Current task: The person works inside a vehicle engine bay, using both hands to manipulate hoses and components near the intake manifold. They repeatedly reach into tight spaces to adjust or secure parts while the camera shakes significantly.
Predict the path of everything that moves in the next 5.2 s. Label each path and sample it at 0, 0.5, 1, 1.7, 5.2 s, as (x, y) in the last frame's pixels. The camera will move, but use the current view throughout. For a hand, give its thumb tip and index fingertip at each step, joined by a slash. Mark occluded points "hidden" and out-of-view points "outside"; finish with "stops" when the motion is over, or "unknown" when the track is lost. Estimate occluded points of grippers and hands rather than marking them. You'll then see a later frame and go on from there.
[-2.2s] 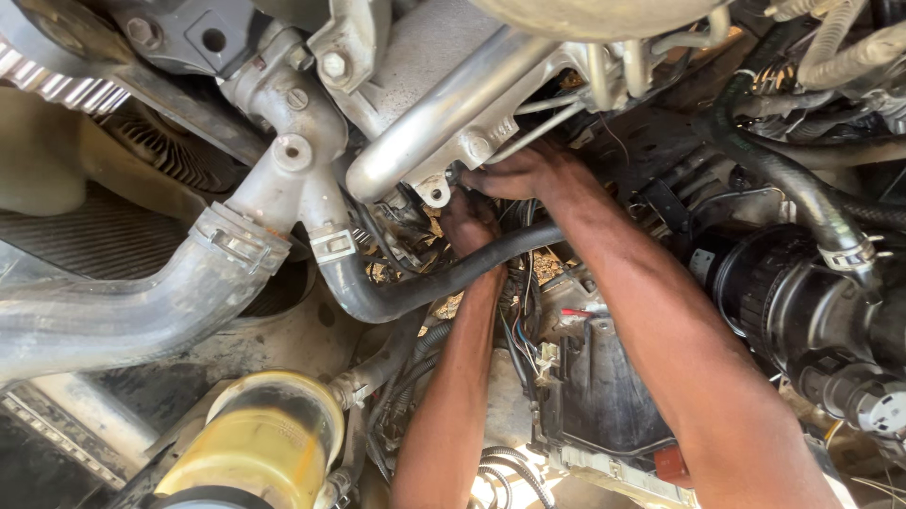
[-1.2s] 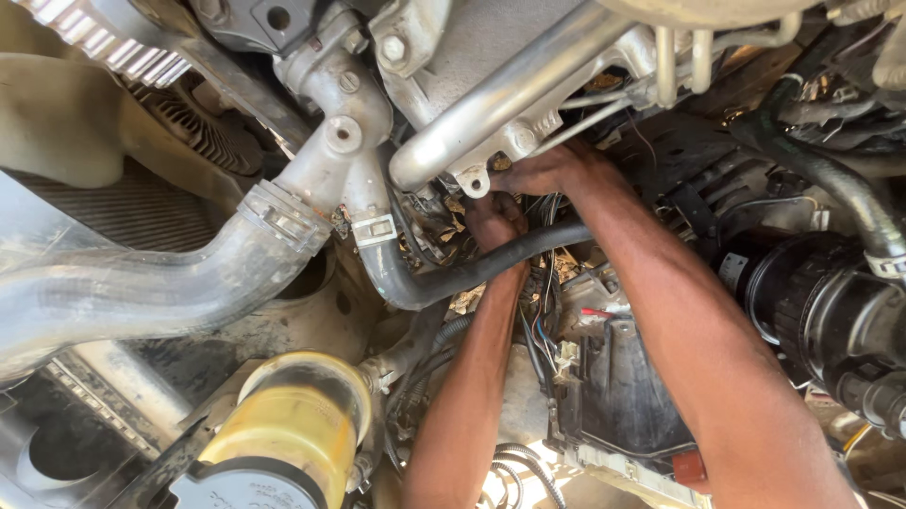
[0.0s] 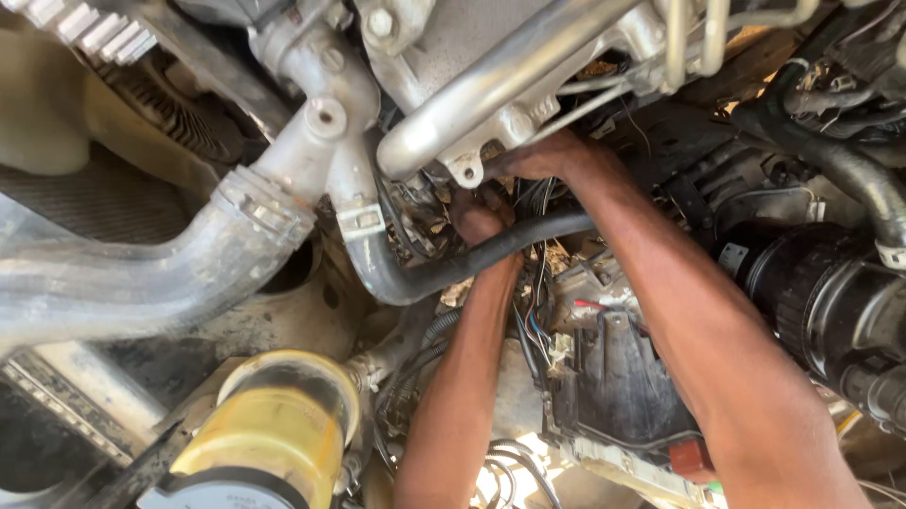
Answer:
metal fuel injection pump: (432, 201) (441, 208) (437, 210) (448, 210) (428, 186)
left hand: (473, 188)/(491, 195) (469, 182)/(493, 205) (465, 186)/(490, 199) (477, 184)/(502, 188) (467, 203)/(450, 194)
right hand: (487, 179)/(494, 153) (485, 184)/(491, 155) (483, 188)/(506, 144) (487, 191)/(496, 162) (461, 208)/(471, 192)

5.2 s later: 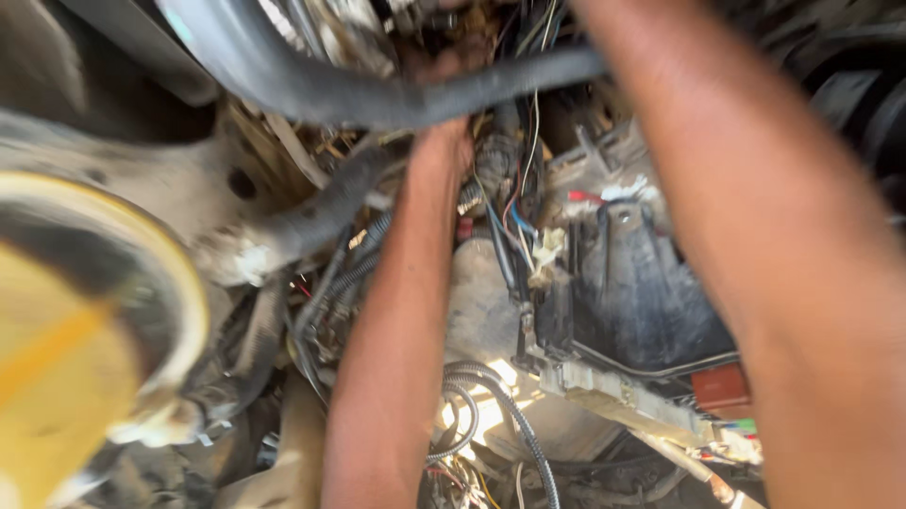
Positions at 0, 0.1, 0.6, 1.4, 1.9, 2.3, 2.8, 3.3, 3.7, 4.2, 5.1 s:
metal fuel injection pump: (403, 17) outside (368, 30) (374, 32) (385, 30) (382, 36) (385, 23) (387, 22) (387, 36) stops
left hand: (464, 46)/(438, 41) (466, 44)/(437, 39) (469, 25)/(425, 27) (487, 34)/(429, 33) (484, 37)/(410, 28) (482, 32)/(462, 27) (501, 50)/(492, 8) (487, 25)/(436, 11) (485, 23)/(437, 7) (484, 25)/(436, 5) (479, 30)/(455, 12)
right hand: (454, 46)/(469, 22) (445, 22)/outside (427, 4)/outside (439, 8)/outside (429, 3)/outside outside outside outside (416, 15)/outside (409, 21)/outside outside

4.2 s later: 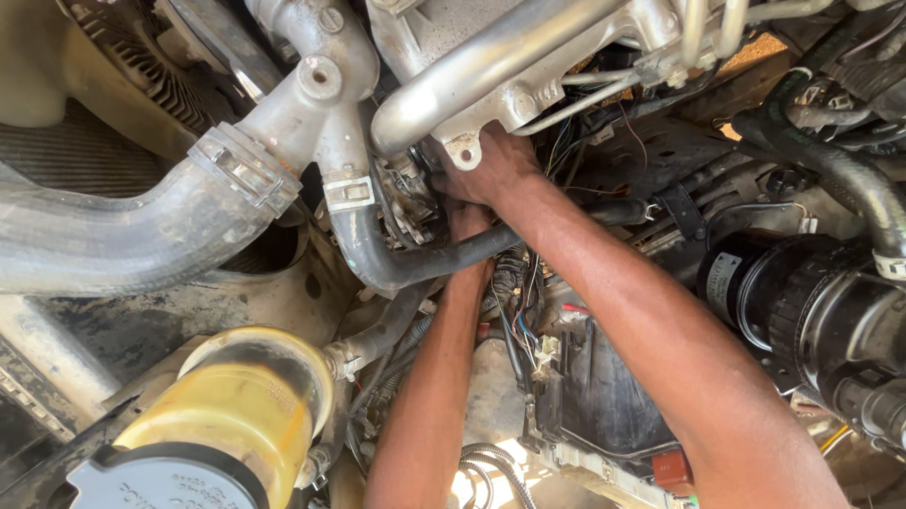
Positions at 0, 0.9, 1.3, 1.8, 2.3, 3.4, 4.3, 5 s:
left hand: (494, 185)/(460, 161) (490, 185)/(473, 166) (489, 181)/(475, 160) (495, 185)/(474, 166) (499, 190)/(465, 165) (473, 161)/(491, 163) (470, 170)/(478, 169) (476, 157)/(491, 175)
right hand: (443, 184)/(442, 150) (426, 169)/(437, 111) (423, 169)/(438, 137) (433, 135)/(473, 124) (459, 118)/(474, 109) (492, 110)/(493, 104) (498, 125)/(492, 112) (491, 109)/(493, 102)

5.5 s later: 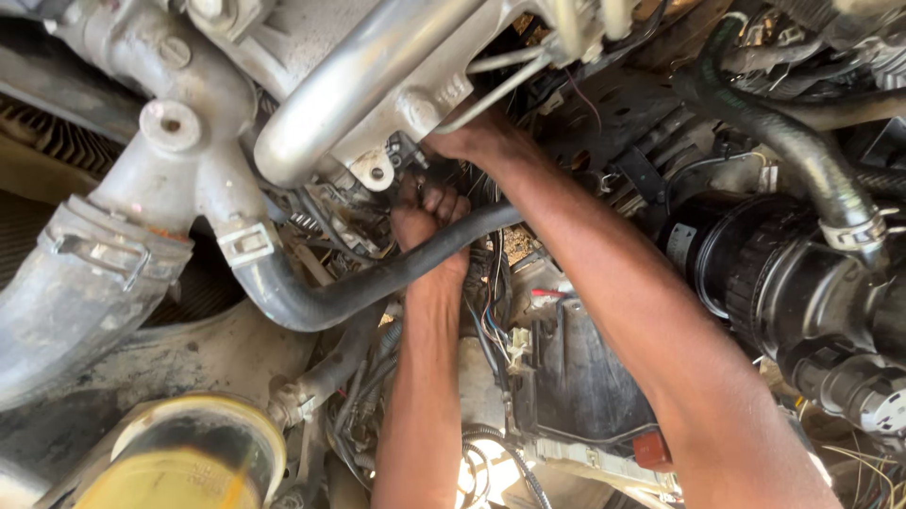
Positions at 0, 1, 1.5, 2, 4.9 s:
left hand: (409, 176)/(419, 185) (429, 176)/(441, 188) (426, 159)/(437, 175) (416, 171)/(433, 178) unknown
right hand: (419, 111)/(416, 103) (369, 173)/(385, 116) (380, 165)/(392, 129) (370, 173)/(388, 120) (372, 141)/(387, 105)

